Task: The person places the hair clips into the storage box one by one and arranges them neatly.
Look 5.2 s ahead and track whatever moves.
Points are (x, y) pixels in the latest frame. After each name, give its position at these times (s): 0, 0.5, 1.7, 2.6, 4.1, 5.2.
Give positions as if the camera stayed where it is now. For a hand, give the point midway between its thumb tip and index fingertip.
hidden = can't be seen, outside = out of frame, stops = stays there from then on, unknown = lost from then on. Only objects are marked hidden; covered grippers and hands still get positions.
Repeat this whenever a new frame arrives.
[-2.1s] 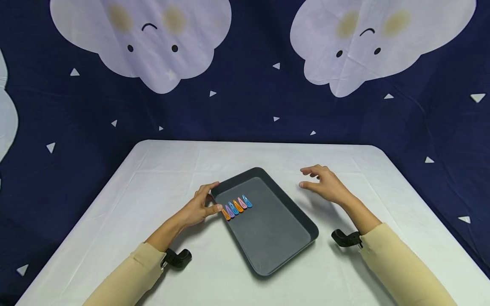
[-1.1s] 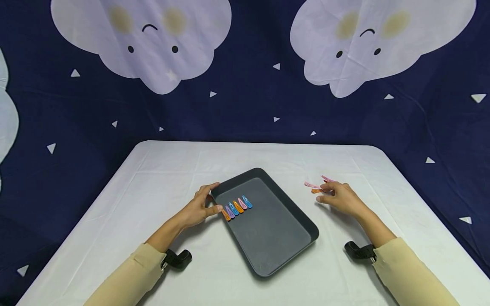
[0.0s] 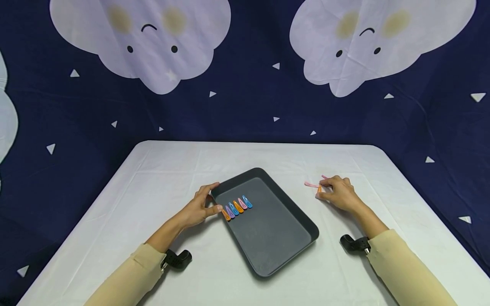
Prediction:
orange hair clip: (319, 190) (319, 190) (300, 176) (273, 176) (252, 195) (251, 199)
right hand: (320, 189) (320, 190) (300, 176) (273, 177) (251, 196) (250, 201)

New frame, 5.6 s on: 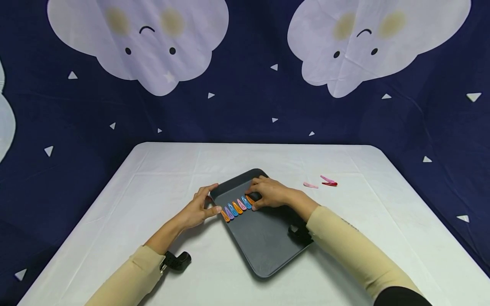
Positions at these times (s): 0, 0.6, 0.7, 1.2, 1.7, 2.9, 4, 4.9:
right hand: (249, 202) (249, 195) (250, 192) (265, 177) (288, 170) (311, 188) stops

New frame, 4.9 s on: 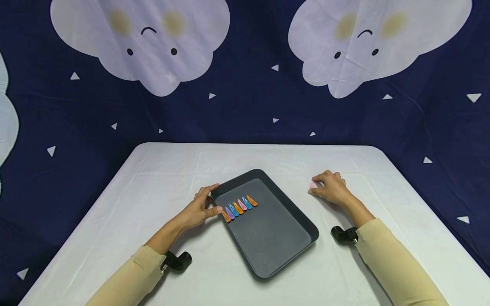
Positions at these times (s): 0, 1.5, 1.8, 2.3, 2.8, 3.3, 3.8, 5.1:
light pink hair clip: (312, 185) (288, 172) (278, 174) (265, 180) (259, 187) (257, 192) (256, 197) (255, 199)
right hand: (313, 185) (287, 173) (278, 175) (265, 181) (258, 189) (256, 193) (254, 199) (254, 200)

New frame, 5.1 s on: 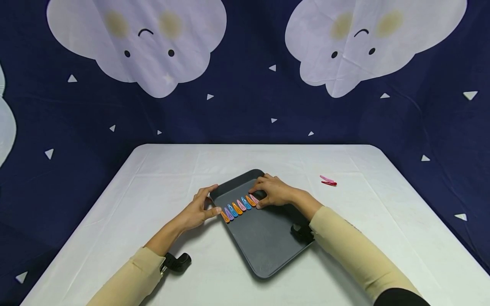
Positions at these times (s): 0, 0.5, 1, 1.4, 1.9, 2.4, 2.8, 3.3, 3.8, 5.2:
right hand: (253, 200) (253, 198) (256, 186) (270, 172) (297, 160) (317, 165) (325, 171) (329, 179) (329, 184) (330, 178)

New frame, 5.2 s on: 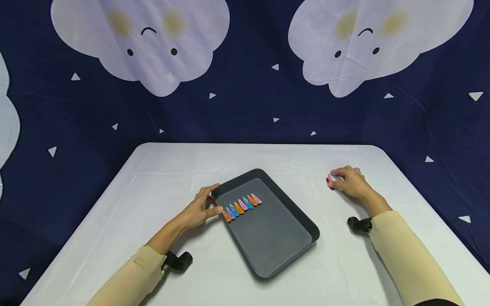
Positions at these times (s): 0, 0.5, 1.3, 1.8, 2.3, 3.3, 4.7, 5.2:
red hair clip: (329, 183) (330, 184) (329, 182) (329, 182) (328, 180) (299, 168) (262, 182) (262, 188)
right hand: (332, 178) (334, 178) (329, 182) (329, 183) (329, 180) (299, 169) (262, 183) (261, 188)

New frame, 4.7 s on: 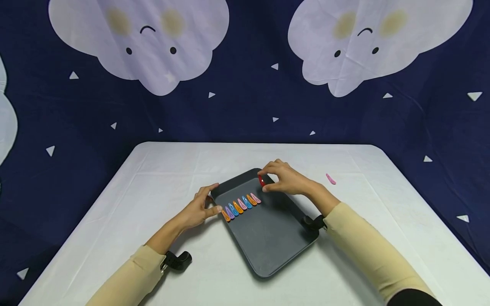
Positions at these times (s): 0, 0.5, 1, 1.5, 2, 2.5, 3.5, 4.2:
red hair clip: (262, 182) (262, 187) (260, 193) stops
right hand: (261, 183) (260, 188) (259, 194) (259, 196) (258, 197) (258, 196) (279, 169) (309, 164)

